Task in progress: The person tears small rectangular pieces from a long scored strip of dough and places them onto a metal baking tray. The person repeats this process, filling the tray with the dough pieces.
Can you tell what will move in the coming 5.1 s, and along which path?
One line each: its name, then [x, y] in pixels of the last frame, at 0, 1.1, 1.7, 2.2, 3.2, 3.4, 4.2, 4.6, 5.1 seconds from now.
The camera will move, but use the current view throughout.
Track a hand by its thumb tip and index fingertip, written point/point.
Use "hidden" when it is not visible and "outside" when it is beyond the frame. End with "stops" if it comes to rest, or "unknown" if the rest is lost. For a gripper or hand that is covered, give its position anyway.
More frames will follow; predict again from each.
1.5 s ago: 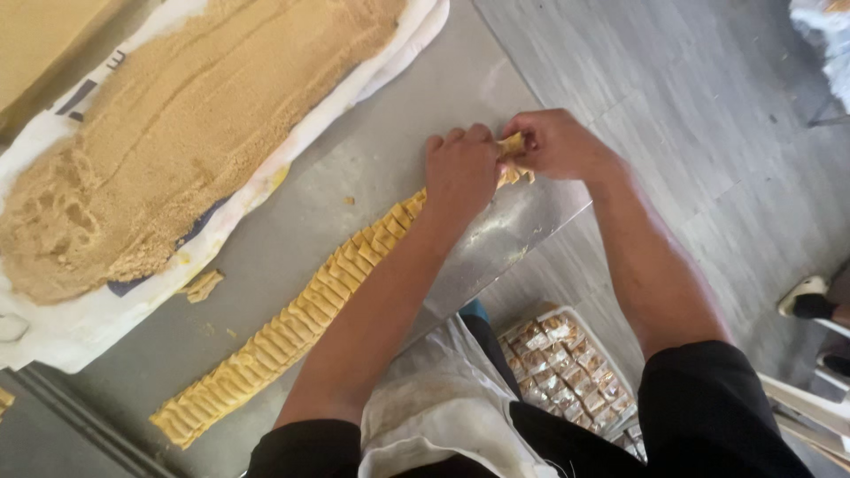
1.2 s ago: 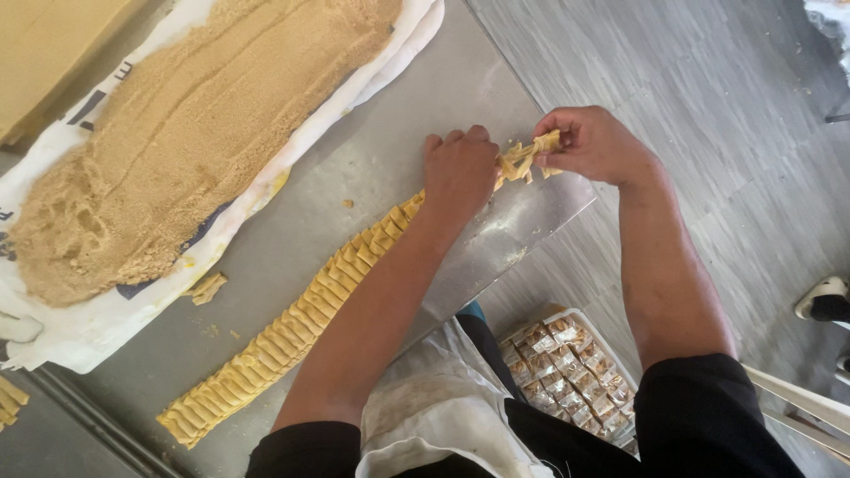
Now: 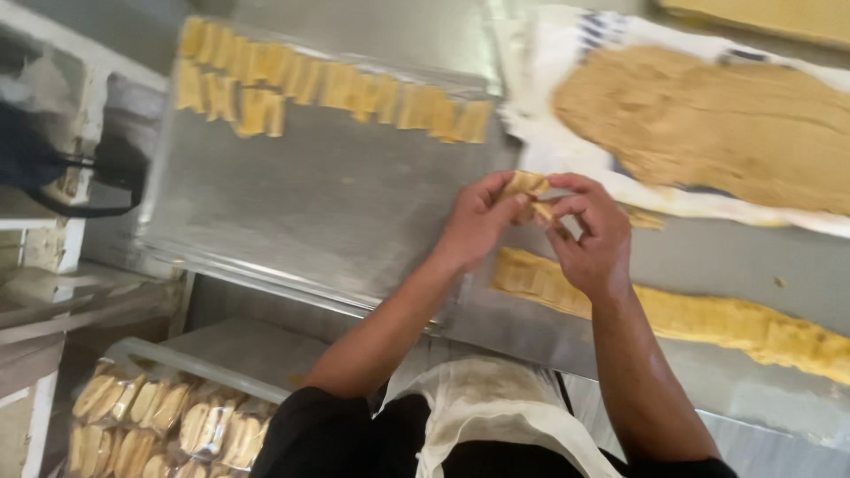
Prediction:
bunch of yellow dough pieces: [527, 189] [303, 180] [339, 190] [326, 195] [356, 197] [370, 174] hidden hidden hidden
left hand: [524, 198]/[533, 181] [295, 180]/[316, 169] [329, 176]/[352, 173] [314, 176]/[327, 171] [345, 187]/[350, 173] [334, 178]/[333, 167] [443, 212]/[439, 204] [723, 361]/[729, 349] outside
right hand: [545, 222]/[556, 219] [335, 153]/[331, 126] [440, 150]/[431, 129] [378, 194]/[379, 183] [371, 204]/[376, 180] [376, 179]/[385, 159] [617, 241]/[620, 219] outside outside

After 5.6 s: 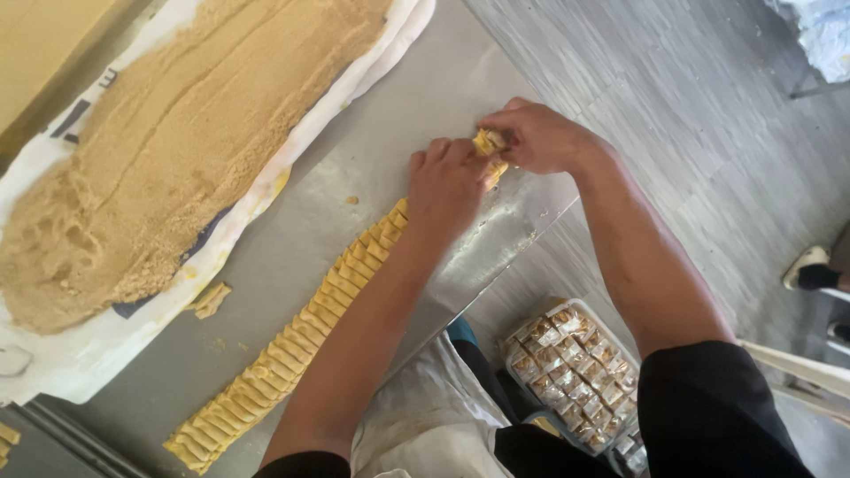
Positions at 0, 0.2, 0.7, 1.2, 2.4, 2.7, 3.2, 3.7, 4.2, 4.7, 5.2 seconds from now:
bunch of yellow dough pieces: [489, 142] [485, 147] [522, 155] [271, 244] [213, 394] [218, 386] [233, 377] [230, 395] [226, 383] [229, 369] hidden
left hand: [486, 180]/[488, 163] [489, 178]/[483, 168] [486, 183]/[478, 151] [147, 373]/[154, 350] outside outside outside outside outside outside outside
right hand: [498, 159]/[477, 127] [489, 163]/[479, 146] [517, 172]/[516, 154] [253, 295]/[227, 274] outside outside outside outside outside outside outside

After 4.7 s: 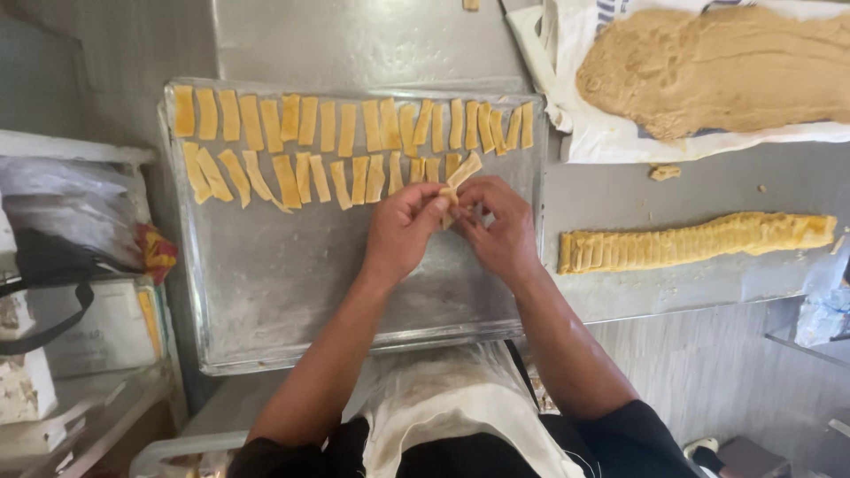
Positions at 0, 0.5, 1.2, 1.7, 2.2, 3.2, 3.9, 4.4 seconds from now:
bunch of yellow dough pieces: hidden [806, 232] [806, 232] [819, 246] [826, 269] [435, 180] [494, 217] [474, 206]
left hand: [444, 203]/[448, 190] [414, 217]/[413, 197] [713, 252]/[722, 242] outside [845, 267]/[840, 253] [442, 191]/[445, 162] [502, 209]/[510, 200] [489, 205]/[486, 184]
right hand: [453, 212]/[462, 206] [563, 94]/[568, 75] outside [842, 256]/[848, 240] outside [480, 192]/[481, 175] [520, 218]/[529, 207] [512, 202]/[516, 173]

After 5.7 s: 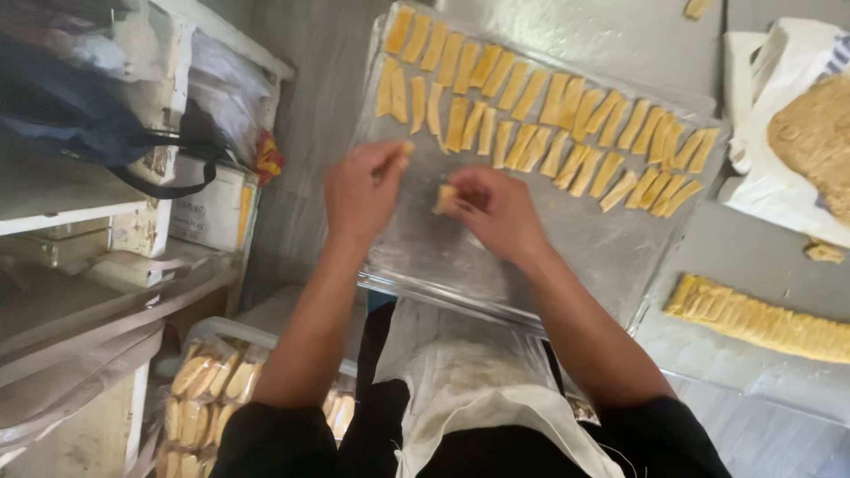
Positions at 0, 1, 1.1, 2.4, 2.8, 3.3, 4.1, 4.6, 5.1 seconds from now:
bunch of yellow dough pieces: hidden outside outside outside [712, 257] [361, 245] [373, 225] [378, 232] [365, 218]
left hand: [404, 160]/[402, 145] [707, 279]/[718, 267] [758, 326]/[773, 319] outside [677, 257]/[688, 226] [367, 245]/[370, 216] [385, 219]/[400, 201] [394, 232]/[403, 218] [375, 224]/[383, 202]
right hand: [450, 205]/[452, 184] [801, 350]/[824, 336] outside outside [697, 273]/[716, 269] [397, 204]/[395, 179] [399, 230]/[404, 218] [407, 228]/[408, 206] [412, 200]/[416, 182]

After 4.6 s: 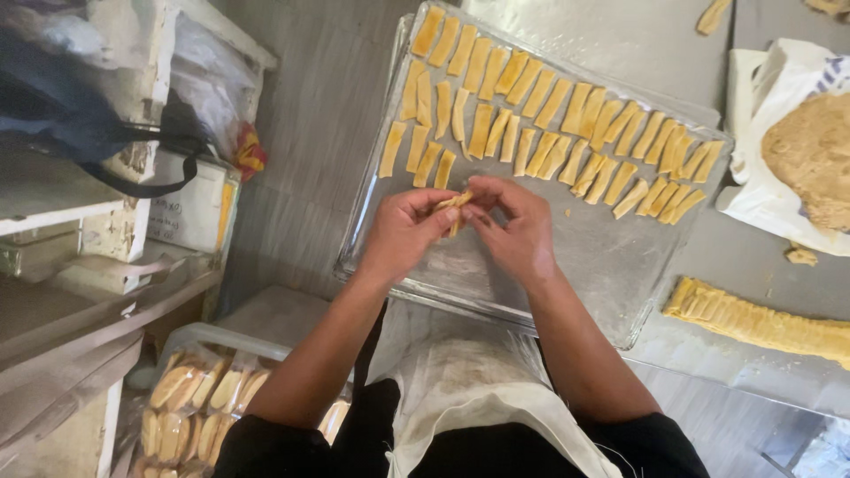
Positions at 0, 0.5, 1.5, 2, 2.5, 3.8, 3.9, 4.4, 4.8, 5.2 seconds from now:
bunch of yellow dough pieces: [453, 210] [440, 195] [467, 204] [501, 189] [535, 198] hidden hidden hidden hidden hidden
bunch of yellow dough pieces: hidden hidden hidden hidden hidden outside outside outside [661, 242] [514, 213]
left hand: [455, 212]/[461, 198] [436, 203]/[441, 182] [454, 206]/[465, 178] [486, 211]/[490, 181] [499, 206]/[497, 195] outside outside [845, 355]/[838, 345] [666, 247]/[662, 224] [512, 211]/[519, 196]
right hand: [468, 208]/[472, 187] [473, 181]/[482, 163] [498, 210]/[505, 194] [504, 206]/[509, 190] [526, 190]/[536, 168] outside outside outside [696, 272]/[713, 256] [555, 194]/[561, 181]

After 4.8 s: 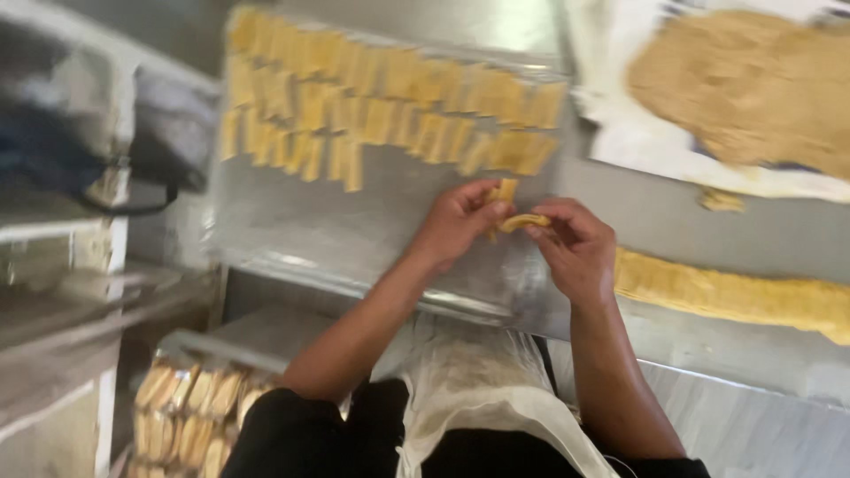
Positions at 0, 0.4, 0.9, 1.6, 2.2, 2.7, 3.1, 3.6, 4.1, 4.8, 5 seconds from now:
bunch of yellow dough pieces: [501, 202] [325, 201] [322, 189] [338, 182] [352, 174] [372, 182] [397, 214] [413, 217] [462, 190] hidden hidden
left hand: [500, 205]/[504, 184] [315, 200]/[333, 185] [319, 195]/[333, 171] [336, 175]/[347, 150] [346, 180]/[357, 160] [367, 190]/[376, 163] [391, 203]/[413, 194] [403, 214]/[426, 182] [405, 187]/[405, 176] [664, 257]/[684, 241] [823, 329]/[842, 327]
right hand: [524, 225]/[532, 204] [361, 176]/[355, 162] [368, 176]/[363, 167] [377, 193]/[380, 185] [379, 174]/[382, 158] [383, 179]/[387, 153] [442, 189]/[449, 175] [445, 175]/[450, 158] [465, 182]/[473, 173] outside outside

